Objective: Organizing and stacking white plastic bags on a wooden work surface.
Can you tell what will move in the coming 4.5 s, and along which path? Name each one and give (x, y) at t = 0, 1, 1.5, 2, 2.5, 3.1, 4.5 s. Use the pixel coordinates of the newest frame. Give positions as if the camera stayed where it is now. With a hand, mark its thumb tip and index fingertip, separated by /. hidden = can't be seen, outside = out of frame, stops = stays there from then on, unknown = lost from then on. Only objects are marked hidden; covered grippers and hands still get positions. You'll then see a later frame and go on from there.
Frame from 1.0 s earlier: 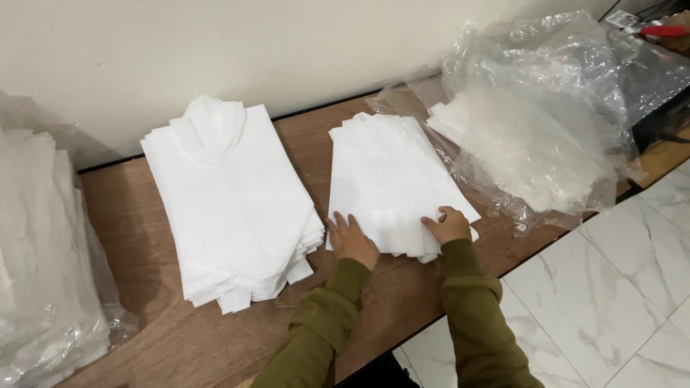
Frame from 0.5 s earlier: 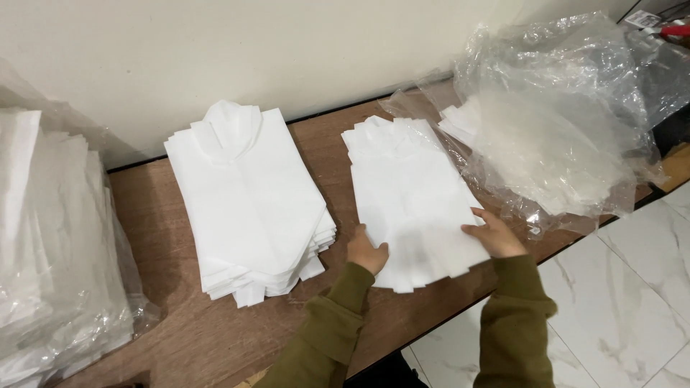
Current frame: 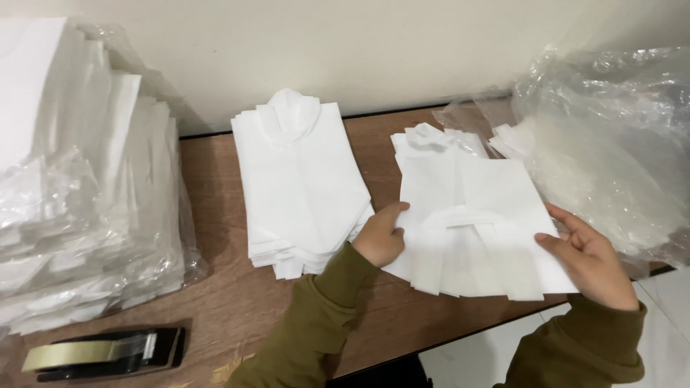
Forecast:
bunch of white folded bags: (472, 224) (296, 175) (296, 172) stops
bunch of white folded bags: (437, 143) (437, 143) (437, 143) (437, 143) (437, 143) (453, 189) (398, 143)
left hand: (396, 229)/(405, 204) (256, 217)/(250, 203) (239, 216)/(229, 201) (259, 219)/(248, 208) (243, 209)/(231, 197) (437, 219)/(414, 209) (352, 160)/(340, 138)
right hand: (541, 237)/(543, 204) (357, 201)/(364, 190) (359, 192)/(361, 179) (349, 205)/(356, 185) (373, 190)/(377, 177) (498, 224)/(511, 223) (456, 167)/(461, 162)

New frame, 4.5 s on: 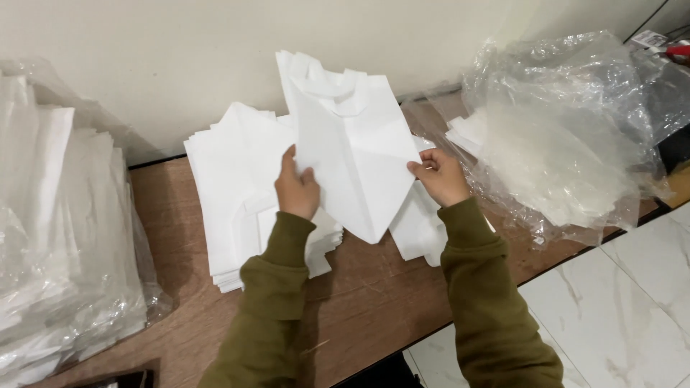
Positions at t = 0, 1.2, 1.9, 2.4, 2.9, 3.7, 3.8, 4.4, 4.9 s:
bunch of white folded bags: (350, 148) (252, 193) (256, 191) (259, 192) (259, 192) (259, 192) (259, 192) (259, 192) hidden
white folded bag with handles: (418, 226) (418, 226) (418, 226) (418, 226) (417, 190) (416, 197) (415, 196) (335, 113) (237, 176)
left hand: (308, 170)/(293, 149) (217, 237)/(198, 219) (225, 242)/(203, 220) (211, 224)/(186, 209) (405, 229)/(384, 212) (391, 236)/(371, 212) (391, 233)/(375, 205) (274, 184)/(251, 152) (204, 232)/(183, 214)
right hand: (412, 165)/(417, 159) (315, 209)/(317, 196) (314, 215)/(319, 194) (371, 199)/(371, 192) (470, 218)/(478, 214) (459, 217)/(460, 211) (462, 212)/(463, 206) (415, 166)/(420, 151) (317, 198)/(318, 185)

